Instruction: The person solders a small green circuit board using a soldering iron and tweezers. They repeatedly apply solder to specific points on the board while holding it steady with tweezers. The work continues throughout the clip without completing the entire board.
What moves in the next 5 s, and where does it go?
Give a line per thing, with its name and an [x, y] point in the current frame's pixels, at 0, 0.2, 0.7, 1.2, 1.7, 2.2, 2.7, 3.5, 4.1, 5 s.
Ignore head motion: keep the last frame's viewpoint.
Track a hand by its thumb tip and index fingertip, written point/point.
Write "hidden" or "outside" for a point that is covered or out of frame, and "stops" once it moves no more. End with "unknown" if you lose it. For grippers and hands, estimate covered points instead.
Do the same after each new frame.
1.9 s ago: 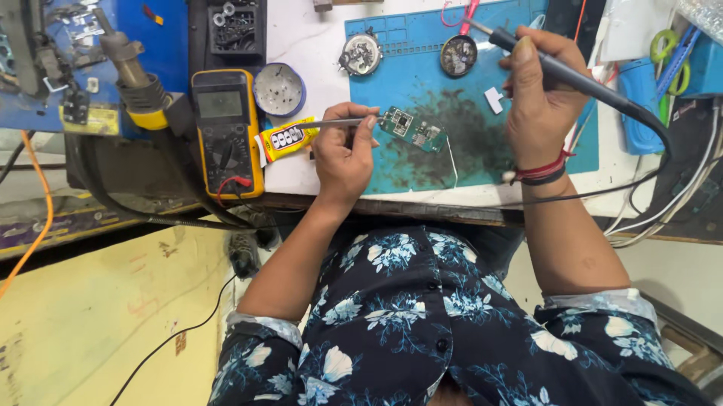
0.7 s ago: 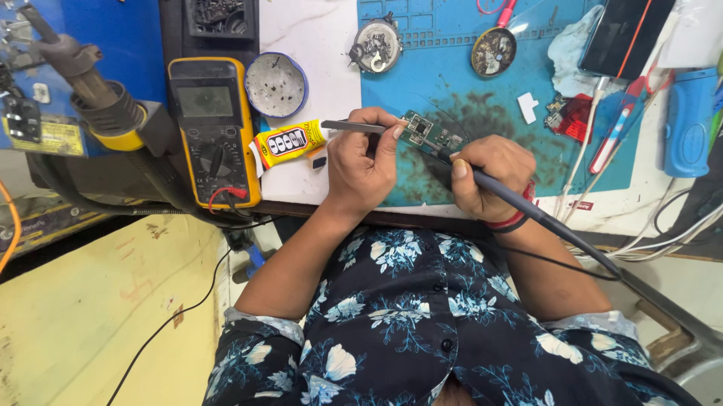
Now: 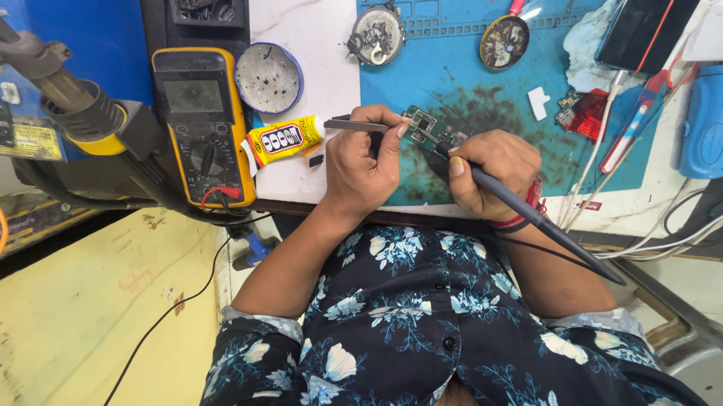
grey soldering iron: [495, 187] [495, 187] [493, 187] [493, 184] [494, 164] [499, 150] [495, 151] [502, 147] [502, 161] [499, 165]
metal tweezers: [363, 126] [363, 127] [362, 126] [362, 125] [356, 111] [232, 109] [251, 95] [233, 104] [348, 118] [354, 122]
small green circuit board: [434, 131] [434, 131] [433, 131] [433, 130] [433, 121] [423, 118] [423, 118] [423, 118] [427, 127] [429, 129]
left hand: [401, 124]/[395, 120] [402, 125]/[396, 121] [402, 124]/[394, 120] [402, 123]/[394, 119] [396, 109]/[390, 101] [265, 82]/[260, 71] [271, 77]/[269, 65] [282, 85]/[270, 79] [389, 114]/[382, 110] [394, 118]/[386, 115]
right hand: [453, 153]/[460, 153] [454, 153]/[462, 153] [452, 155]/[459, 155] [452, 152]/[460, 152] [455, 135]/[463, 138] [455, 120]/[460, 123] [451, 121]/[456, 124] [453, 127]/[470, 112] [464, 134]/[470, 144] [457, 137]/[468, 144]

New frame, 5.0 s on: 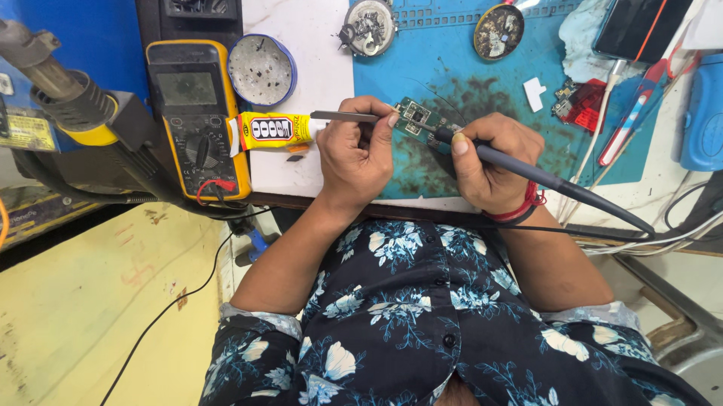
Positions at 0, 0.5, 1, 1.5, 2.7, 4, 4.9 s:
grey soldering iron: [499, 160] [499, 161] [495, 182] [494, 183] [492, 183] [490, 184] [475, 192]
right hand: [456, 131]/[468, 139] [455, 133]/[467, 139] [456, 151]/[466, 146] [451, 151]/[465, 148] [450, 151]/[462, 149] [449, 150]/[461, 150] [441, 157]/[452, 156]

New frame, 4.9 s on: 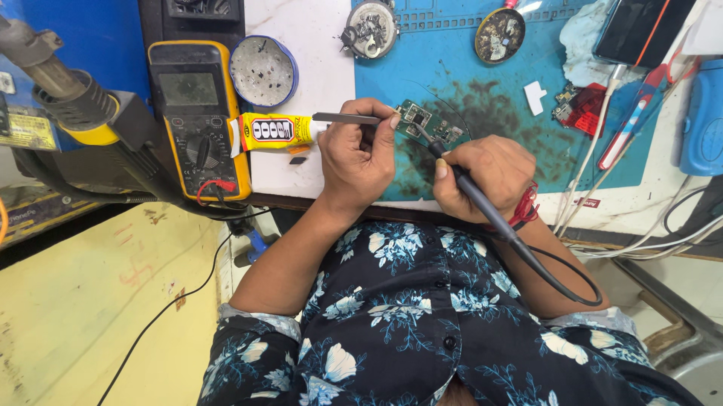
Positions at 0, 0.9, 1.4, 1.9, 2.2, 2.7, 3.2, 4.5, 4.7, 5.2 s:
grey soldering iron: [474, 194] [475, 192] [495, 173] [500, 172] [496, 173] [493, 178] [493, 178] [498, 169] stops
right hand: [442, 159]/[452, 159] [441, 154]/[450, 155] [456, 141]/[463, 146] [460, 139]/[467, 147] [455, 140]/[463, 148] [454, 141]/[463, 150] [451, 142]/[461, 149] [446, 140]/[465, 139] stops

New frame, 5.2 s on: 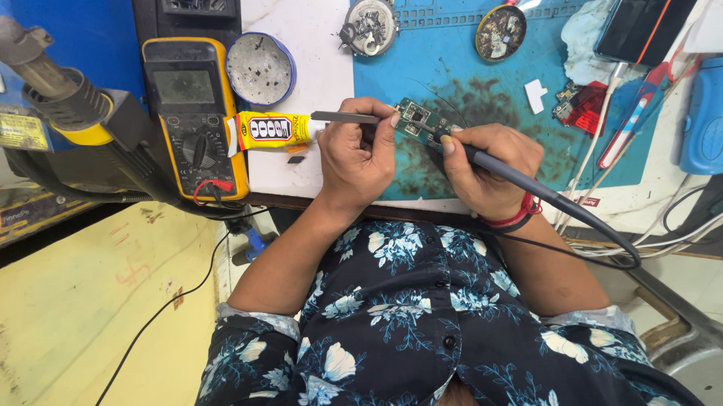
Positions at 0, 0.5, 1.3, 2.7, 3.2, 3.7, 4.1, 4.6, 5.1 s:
small green circuit board: [427, 124] [427, 124] [425, 123] [436, 108] [435, 115] stops

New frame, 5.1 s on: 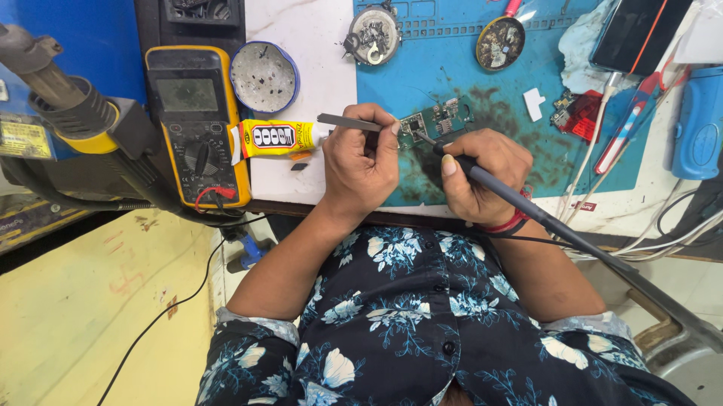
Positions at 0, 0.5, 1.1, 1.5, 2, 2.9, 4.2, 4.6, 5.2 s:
grey soldering iron: [490, 183] [504, 173] [518, 155] [518, 148] [515, 142] [517, 157] [503, 176] [504, 173] [513, 155]
right hand: [445, 156]/[456, 148] [454, 148]/[459, 144] [465, 133]/[466, 139] [465, 130]/[465, 136] [465, 133]/[462, 138] [463, 133]/[467, 139] [454, 152]/[466, 148] [456, 153]/[464, 146] [461, 147]/[462, 145]

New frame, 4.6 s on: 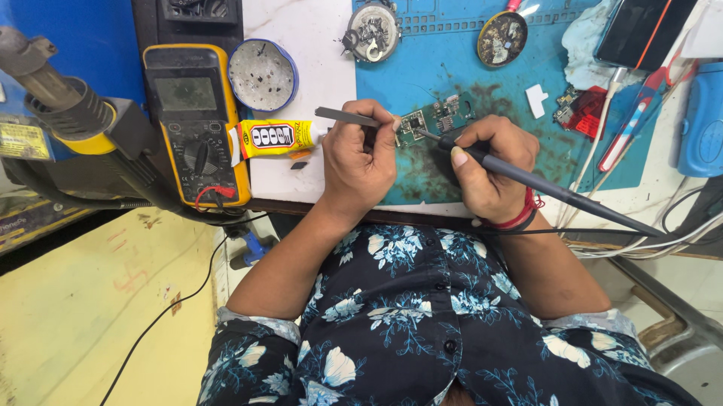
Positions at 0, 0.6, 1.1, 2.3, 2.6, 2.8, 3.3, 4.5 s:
grey soldering iron: [506, 170] [516, 151] [517, 160] [517, 159] [516, 158] [517, 157] [482, 173] [500, 173]
small green circuit board: [429, 118] [432, 118] [433, 118] [433, 118] [433, 118] [433, 117] [430, 111] [412, 96]
left hand: [394, 119]/[384, 117] [397, 119]/[386, 119] [398, 118]/[387, 118] [398, 119]/[388, 117] [398, 118]/[388, 118] [398, 118]/[387, 117] [392, 108]/[380, 102] [403, 114]/[397, 111]
right hand: [458, 150]/[466, 143] [463, 144]/[464, 142] [470, 140]/[473, 138] [468, 140]/[473, 140] [466, 141]/[472, 141] [469, 137]/[473, 139] [458, 131]/[456, 115] [454, 140]/[470, 124]

